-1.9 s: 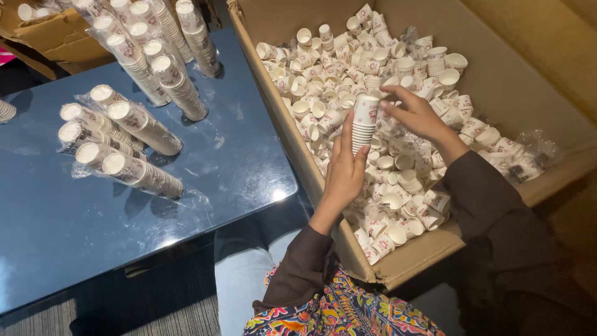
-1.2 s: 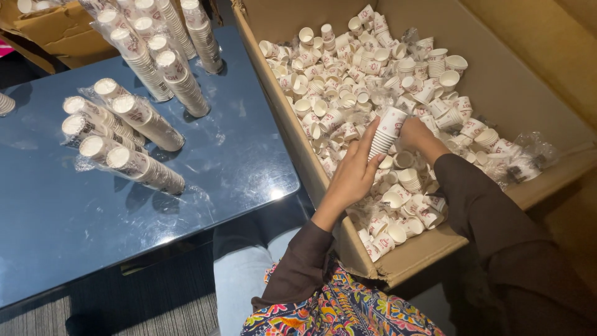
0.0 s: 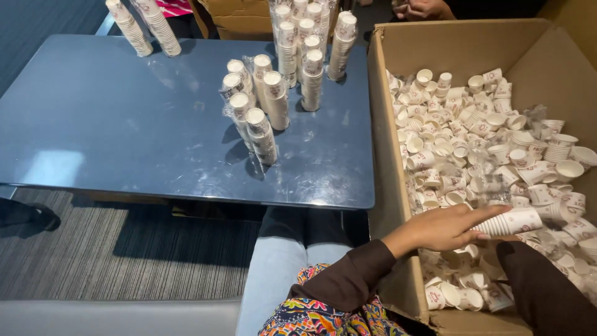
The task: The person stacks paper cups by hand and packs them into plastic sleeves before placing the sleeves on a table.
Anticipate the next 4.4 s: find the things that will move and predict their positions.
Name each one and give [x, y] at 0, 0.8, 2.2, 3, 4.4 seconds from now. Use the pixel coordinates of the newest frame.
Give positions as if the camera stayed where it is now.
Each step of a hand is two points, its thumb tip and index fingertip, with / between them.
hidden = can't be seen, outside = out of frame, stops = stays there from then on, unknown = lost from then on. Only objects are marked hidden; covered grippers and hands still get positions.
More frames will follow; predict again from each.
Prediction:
tall stack of paper cups: [506, 224] [487, 196] [475, 180] [473, 176] [469, 170]
white paper cup: hidden hidden hidden [488, 133] [480, 154]
left hand: [484, 234]/[509, 203] [474, 216]/[484, 180] [464, 201]/[468, 162] [460, 195]/[463, 159] [460, 191]/[456, 153]
right hand: [444, 191]/[442, 183] [488, 178]/[486, 155] [459, 205]/[455, 195] [512, 166]/[509, 168] [515, 151]/[504, 150]

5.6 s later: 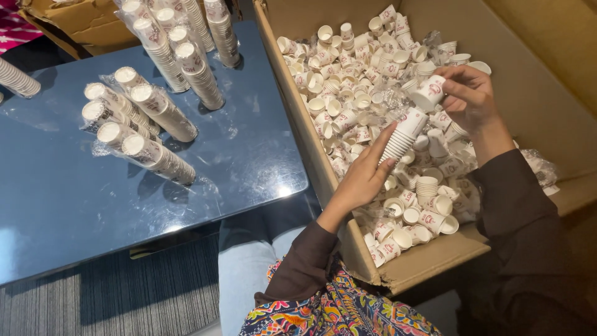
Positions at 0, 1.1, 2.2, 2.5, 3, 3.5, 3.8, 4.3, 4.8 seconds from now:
tall stack of paper cups: [402, 137] [427, 154] [411, 140] [403, 135] [370, 117] [244, 151] [252, 155] [230, 174] [230, 174]
clear plastic sleeve: hidden hidden hidden hidden [401, 115] [401, 115] [390, 112] [341, 160] [282, 311]
white paper cup: [428, 92] [442, 144] hidden hidden hidden hidden hidden hidden hidden
white paper cup: hidden hidden [415, 111] [424, 101] [369, 96] hidden hidden hidden hidden
left hand: [394, 159]/[394, 122] [407, 179]/[417, 139] [399, 166]/[401, 126] [393, 158]/[390, 122] [375, 149]/[357, 117] [262, 159]/[230, 152] [271, 162]/[241, 154] [280, 181]/[284, 152] [296, 161]/[288, 157]
right hand: [447, 83]/[445, 79] [416, 149]/[416, 146] [416, 121]/[411, 101] [429, 105]/[418, 91] [428, 88]/[427, 81] [420, 143]/[404, 141] [417, 121]/[403, 111] [395, 114]/[387, 101] [333, 139]/[332, 131]

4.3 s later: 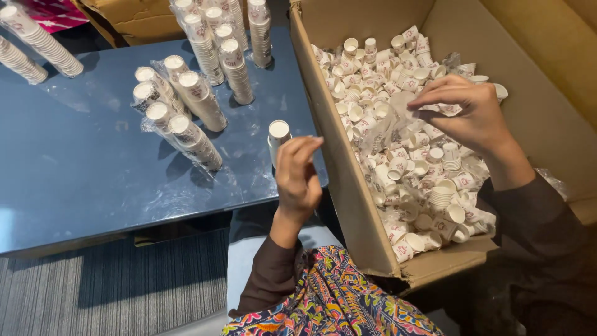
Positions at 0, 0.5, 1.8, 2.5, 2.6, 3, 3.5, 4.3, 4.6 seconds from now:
tall stack of paper cups: [279, 140] [279, 140] [279, 140] [279, 140] [279, 140] [278, 152] [270, 178] [354, 241] [349, 239]
clear plastic sleeve: [387, 129] [355, 217] [285, 161] [291, 99] [288, 100] [278, 144] [271, 180] [355, 240] [349, 236]
left hand: [307, 168]/[316, 139] [328, 147]/[323, 141] [262, 143]/[255, 143] [268, 151]/[253, 126] [269, 151]/[254, 127] [275, 174]/[267, 152] [287, 174]/[271, 154] [306, 177]/[305, 159] [315, 185]/[314, 177]
right hand: [418, 116]/[412, 103] [365, 128]/[364, 121] [295, 110]/[288, 112] [295, 117]/[294, 120] [295, 118]/[297, 125] [297, 145]/[297, 149] [289, 137]/[286, 140] [336, 157]/[330, 169] [358, 150]/[347, 162]

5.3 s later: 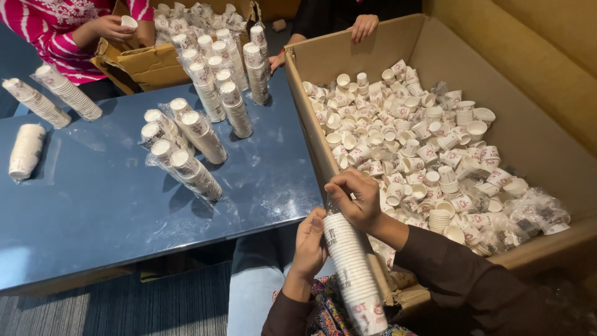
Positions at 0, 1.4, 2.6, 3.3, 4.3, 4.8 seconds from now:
tall stack of paper cups: [354, 271] [327, 254] [340, 272] [344, 283] [324, 235] [322, 237]
clear plastic sleeve: [354, 269] [327, 252] [340, 273] [344, 283] [325, 237] [324, 239]
left hand: [314, 216]/[330, 225] [332, 225]/[329, 231] [306, 219]/[322, 214] [307, 221]/[323, 238] [279, 219]/[291, 214] [285, 212]/[292, 212]
right hand: [328, 186]/[331, 188] [318, 187]/[325, 185] [303, 224]/[297, 203] [318, 198]/[308, 188] [305, 222]/[291, 207] [311, 219]/[295, 207]

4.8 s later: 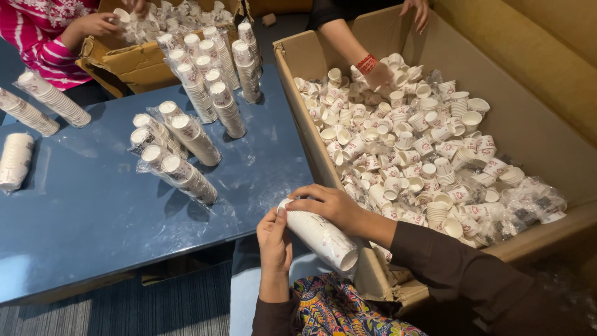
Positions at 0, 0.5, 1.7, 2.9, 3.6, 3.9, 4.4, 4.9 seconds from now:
tall stack of paper cups: [319, 235] [303, 229] [243, 200] [146, 177] stops
clear plastic sleeve: [321, 237] [304, 230] [243, 198] [144, 176] stops
left hand: [280, 211]/[288, 210] [281, 208]/[285, 191] [263, 204]/[235, 196] [331, 188]/[325, 173] [401, 235]/[402, 234] [397, 227]/[395, 215] [390, 208]/[387, 189] [394, 213]/[385, 196]
right hand: [307, 218]/[290, 206] [305, 226]/[297, 196] [303, 218]/[299, 203] [356, 138]/[355, 138] [353, 154]/[354, 156] [396, 189]/[388, 185] [394, 199]/[375, 179] [386, 209]/[384, 204]

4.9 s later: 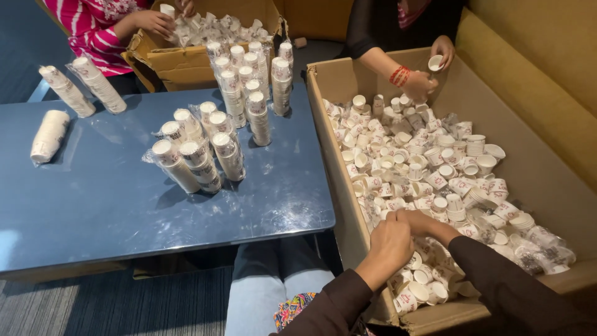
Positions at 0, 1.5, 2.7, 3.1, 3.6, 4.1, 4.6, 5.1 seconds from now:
short stack of paper cups: hidden [401, 205] [393, 210] [406, 206] [399, 202] [406, 201] [395, 204] [412, 210]
white paper cup: hidden hidden hidden hidden hidden hidden [408, 160] [418, 203]
left hand: [407, 236]/[399, 218] [399, 206]/[396, 197] [398, 214]/[386, 202] [413, 210]/[401, 193] [406, 208]/[400, 201] [414, 209]/[405, 198] [407, 212]/[392, 197] [424, 216]/[419, 203]
right hand: [394, 233]/[392, 228] [409, 192]/[397, 194] [417, 217]/[404, 196] [416, 222]/[400, 202] [400, 185]/[394, 186] [390, 200]/[386, 188] [434, 176]/[422, 165] [454, 200]/[436, 200]

